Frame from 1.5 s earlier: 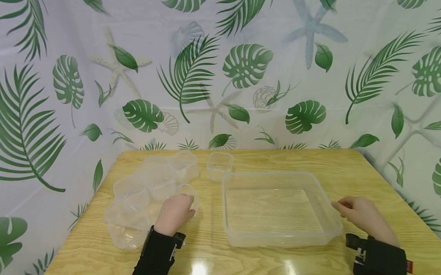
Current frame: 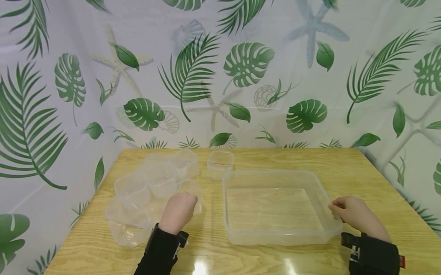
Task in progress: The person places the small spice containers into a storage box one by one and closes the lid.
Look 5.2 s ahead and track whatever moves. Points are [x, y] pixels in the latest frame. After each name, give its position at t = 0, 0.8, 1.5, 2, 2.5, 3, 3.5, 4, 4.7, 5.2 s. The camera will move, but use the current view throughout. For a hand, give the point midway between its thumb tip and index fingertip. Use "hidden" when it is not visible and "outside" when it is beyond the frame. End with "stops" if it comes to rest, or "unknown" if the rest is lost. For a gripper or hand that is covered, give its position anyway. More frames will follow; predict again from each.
small clear plastic spice container: [188, 196] [201, 179] [242, 183] [249, 201] [246, 207] [246, 206] [244, 209] [247, 209] [268, 209] [277, 207]
left hand: [198, 199] [208, 188] [242, 191] [249, 208] [250, 212] [253, 213] [238, 198] [238, 199] [257, 202] [270, 209]

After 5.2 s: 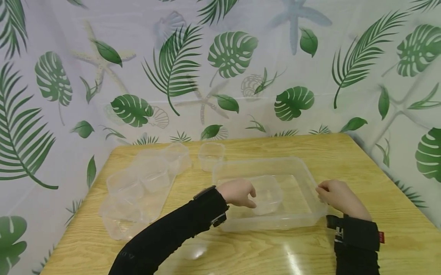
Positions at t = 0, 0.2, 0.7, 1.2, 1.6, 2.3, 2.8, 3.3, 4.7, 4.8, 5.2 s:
small clear plastic spice container: [266, 195] [270, 195] [283, 198] [292, 200] [300, 202] stops
left hand: [259, 197] [263, 199] [273, 201] [284, 207] [291, 210] [294, 211] [291, 202] [264, 170] [221, 173] [220, 173] [199, 165]

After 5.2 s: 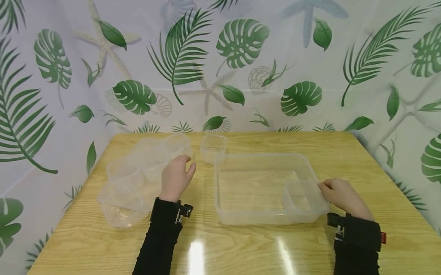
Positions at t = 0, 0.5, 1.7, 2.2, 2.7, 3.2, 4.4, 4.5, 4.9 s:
small clear plastic spice container: [154, 164] [154, 164] [154, 163] [151, 161] [150, 157] [153, 150] [233, 167] [235, 169] [237, 175]
left hand: [203, 158] [181, 157] [179, 165] [177, 165] [175, 162] [181, 156] [237, 180] [238, 182] [240, 185]

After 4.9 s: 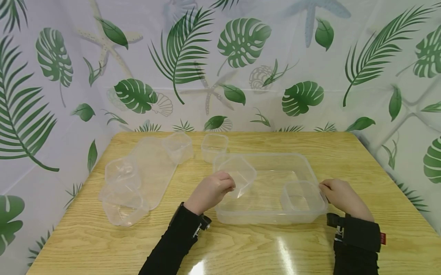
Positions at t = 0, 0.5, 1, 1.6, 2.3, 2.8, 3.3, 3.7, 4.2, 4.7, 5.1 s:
small clear plastic spice container: [238, 175] [240, 183] [241, 188] [241, 188] [241, 188] [241, 189] [244, 187] [245, 186] [254, 181] [262, 177] [268, 175]
left hand: [241, 184] [242, 188] [242, 192] [241, 192] [238, 181] [237, 191] [239, 188] [240, 186] [247, 181] [255, 176] [263, 173]

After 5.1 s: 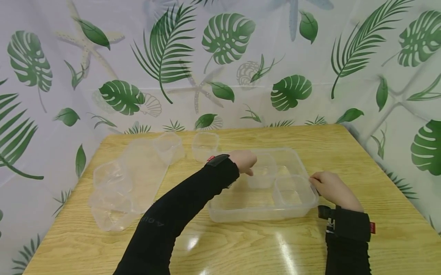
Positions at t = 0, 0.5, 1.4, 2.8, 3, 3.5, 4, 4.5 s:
small clear plastic spice container: [260, 171] [270, 168] [282, 166] stops
left hand: [255, 170] [264, 168] [275, 168] [237, 152] [220, 158] [214, 168] [215, 170] [211, 170]

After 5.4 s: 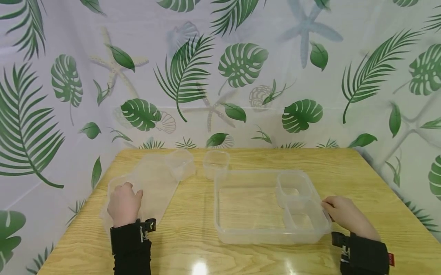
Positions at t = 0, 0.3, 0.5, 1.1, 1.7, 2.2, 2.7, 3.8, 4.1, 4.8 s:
small clear plastic spice container: hidden hidden hidden hidden hidden [125, 217] [127, 205] [210, 174] [231, 185] [252, 208]
left hand: [151, 185] [146, 192] [147, 194] [146, 196] [150, 205] [146, 203] [142, 198] [221, 188] [238, 196] [255, 215]

